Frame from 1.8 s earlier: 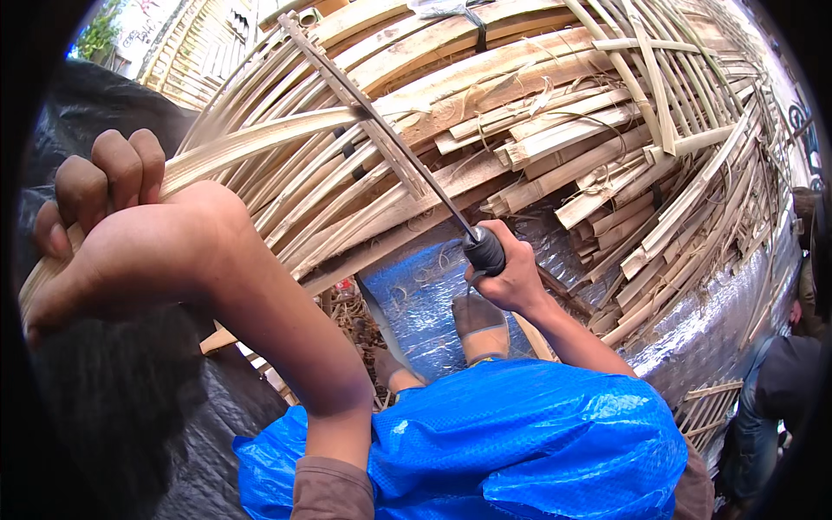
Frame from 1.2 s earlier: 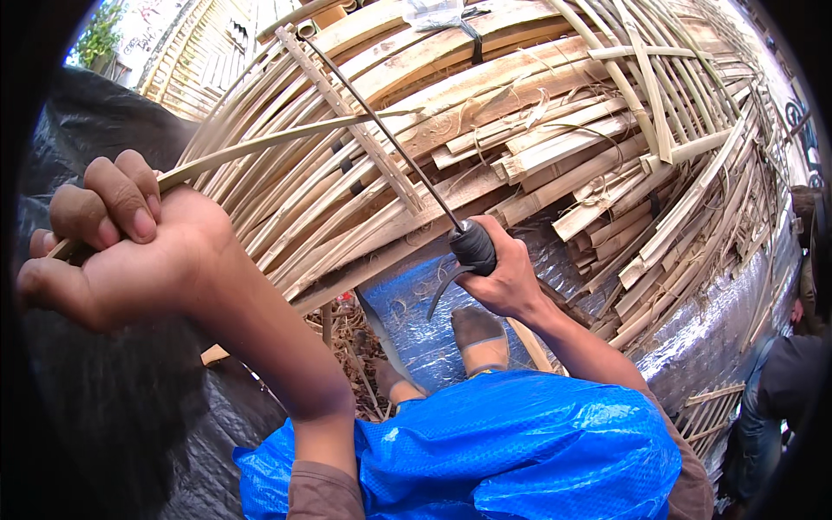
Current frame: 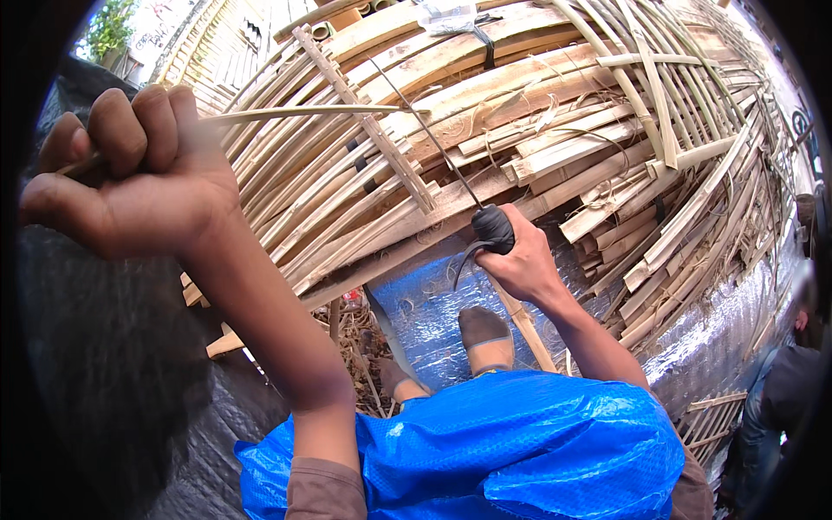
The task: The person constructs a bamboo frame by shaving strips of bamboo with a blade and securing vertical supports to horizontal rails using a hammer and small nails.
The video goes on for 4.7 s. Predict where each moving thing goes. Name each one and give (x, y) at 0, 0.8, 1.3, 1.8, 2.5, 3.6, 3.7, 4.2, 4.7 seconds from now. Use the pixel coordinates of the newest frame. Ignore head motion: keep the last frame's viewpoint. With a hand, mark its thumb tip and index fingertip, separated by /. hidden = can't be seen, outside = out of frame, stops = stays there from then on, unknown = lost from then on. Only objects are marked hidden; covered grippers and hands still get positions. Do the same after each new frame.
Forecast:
machete with black wrapped handle: (446, 156) (466, 162) (478, 162) (471, 158) (421, 144) (457, 163) (434, 155) (449, 167) (465, 168)
long flat bamboo strip: (241, 117) (239, 98) (260, 70) (244, 66) (246, 64) (226, 111) (230, 112) (232, 116) (223, 125)
right hand: (477, 252)/(486, 222) (490, 244)/(500, 220) (496, 246)/(505, 224) (502, 243)/(510, 225) (470, 265)/(479, 233) (480, 259)/(491, 234) (478, 267)/(487, 239) (481, 264)/(491, 240) (486, 267)/(494, 244)

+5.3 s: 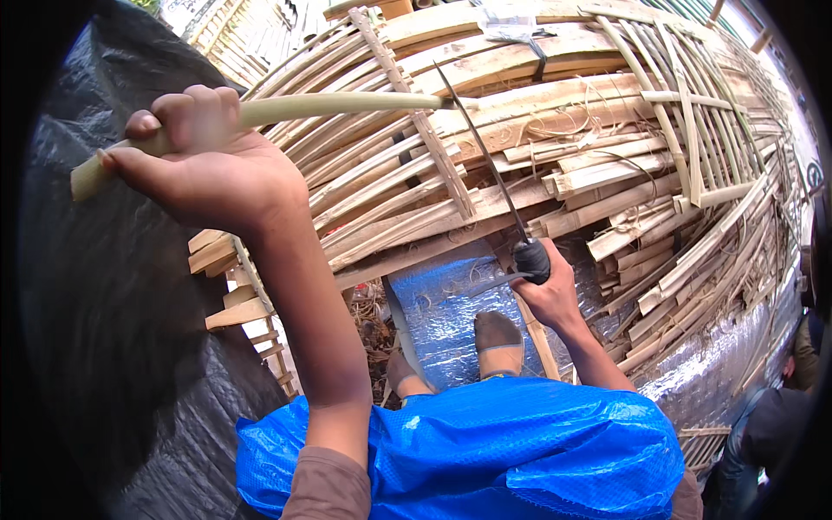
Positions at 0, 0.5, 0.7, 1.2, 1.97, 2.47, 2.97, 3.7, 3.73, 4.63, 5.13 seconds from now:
machete with black wrapped handle: (495, 173) (514, 169) (520, 172) (528, 175) (541, 167) (470, 138) (510, 152) (329, 160) (330, 164) (357, 163) (349, 171)
long flat bamboo strip: (279, 108) (250, 152) (250, 139) (237, 103) (348, 70) (431, 192) (331, 140) (392, 144) (394, 146) (355, 209) (350, 227)
left hand: (104, 158)/(154, 130) (138, 233)/(180, 171) (192, 181)/(250, 111) (190, 117)/(227, 89) (357, 71)/(356, 78) (418, 192)/(432, 177) (240, 141)/(302, 149) (126, 314)/(207, 238) (131, 319)/(209, 240) (189, 346)/(234, 279) (217, 376)/(238, 292)
right hand: (513, 278)/(525, 252) (525, 263)/(525, 245) (535, 264)/(535, 249) (535, 274)/(542, 259) (540, 277)/(551, 253) (500, 260)/(514, 226) (515, 275)/(529, 247) (458, 313)/(464, 243) (460, 315)/(465, 245) (471, 286)/(473, 224) (477, 301)/(478, 241)

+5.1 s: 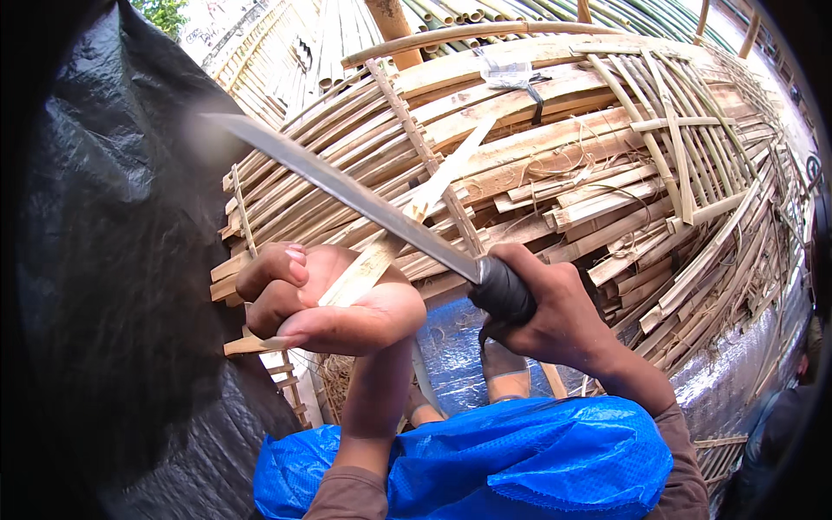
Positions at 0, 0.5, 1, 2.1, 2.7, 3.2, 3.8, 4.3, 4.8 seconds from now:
machete with black wrapped handle: (377, 211) (397, 191) (393, 201) (366, 239) (402, 207) (396, 212) (411, 192) (397, 201) (375, 214)
long flat bamboo strip: (387, 244) (403, 232) (436, 198) (445, 225) (440, 246) (429, 244) (434, 221) (412, 231) (448, 195)
left hand: (277, 348)/(294, 292) (275, 352)/(294, 291) (378, 290)/(387, 252) (356, 502)/(381, 431) (352, 498)/(378, 414) (358, 447)/(370, 380) (319, 380)/(348, 318) (293, 380)/(299, 336) (271, 428)/(325, 335)
right hand: (486, 320)/(486, 268) (493, 286)/(493, 239) (494, 301)/(498, 251) (493, 359)/(492, 289) (493, 308)/(492, 257) (491, 326)/(488, 272) (483, 282)/(483, 241) (485, 304)/(483, 259) (485, 333)/(483, 273)

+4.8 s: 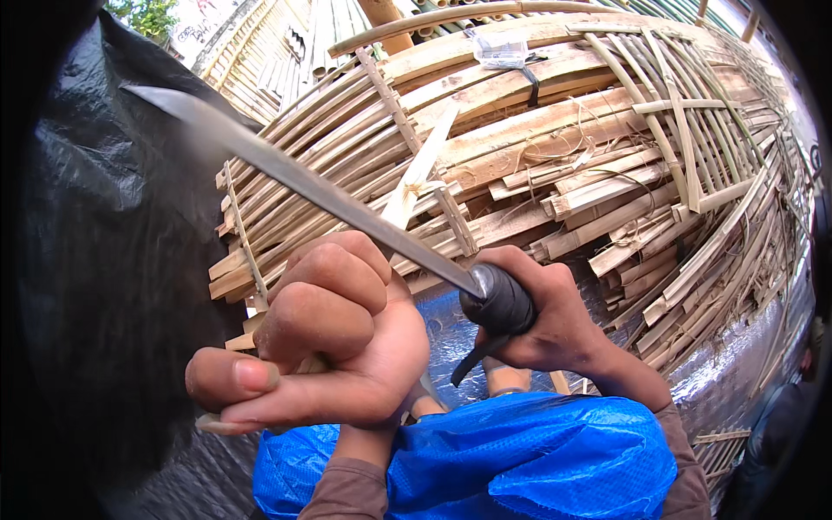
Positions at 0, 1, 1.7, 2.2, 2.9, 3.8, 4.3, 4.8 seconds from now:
machete with black wrapped handle: (354, 213) (410, 162) (421, 143) (398, 178) (395, 160) (366, 171) (423, 136) (418, 121)
long flat bamboo strip: (400, 205) (410, 177) (431, 164) (398, 194) (394, 171) (443, 146) (470, 160) (382, 166)
left hand: (232, 451)/(262, 372) (158, 300)/(216, 217) (241, 298)/(297, 221) (122, 388)/(149, 301) (133, 370)/(161, 269) (196, 318)/(248, 229) (270, 338)/(305, 238) (158, 291)/(198, 219)
right hand: (474, 335)/(469, 272) (489, 285)/(494, 237) (495, 254)/(505, 215) (489, 292)/(487, 241) (478, 270)/(482, 221) (470, 294)/(474, 234) (488, 227)/(489, 191) (480, 208)/(487, 181)

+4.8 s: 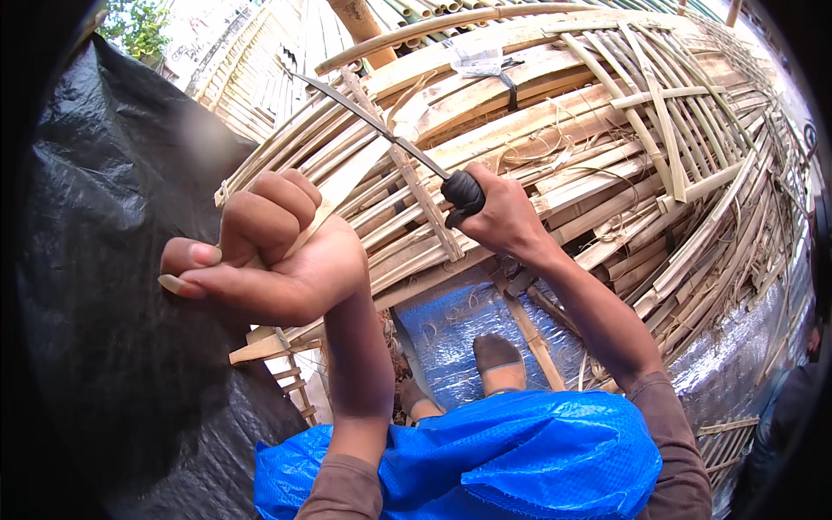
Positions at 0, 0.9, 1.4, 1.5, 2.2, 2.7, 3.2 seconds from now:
machete with black wrapped handle: (394, 138) (421, 128) (416, 125) (376, 122) (391, 138) (382, 134) (390, 137)
long flat bamboo strip: (338, 186) (305, 138) (286, 121) (288, 119) (280, 116) (279, 109) (287, 109)
left hand: (169, 289)/(199, 235) (133, 142)/(165, 171) (129, 120)/(147, 125) (134, 113)/(147, 111) (119, 101)/(142, 116) (116, 89)/(146, 97) (130, 95)/(151, 109)
right hand: (457, 215)/(463, 189) (464, 198)/(474, 181) (455, 196)/(465, 182) (435, 209)/(445, 184) (436, 213)/(445, 193) (436, 218)/(445, 192) (446, 223)/(454, 196)

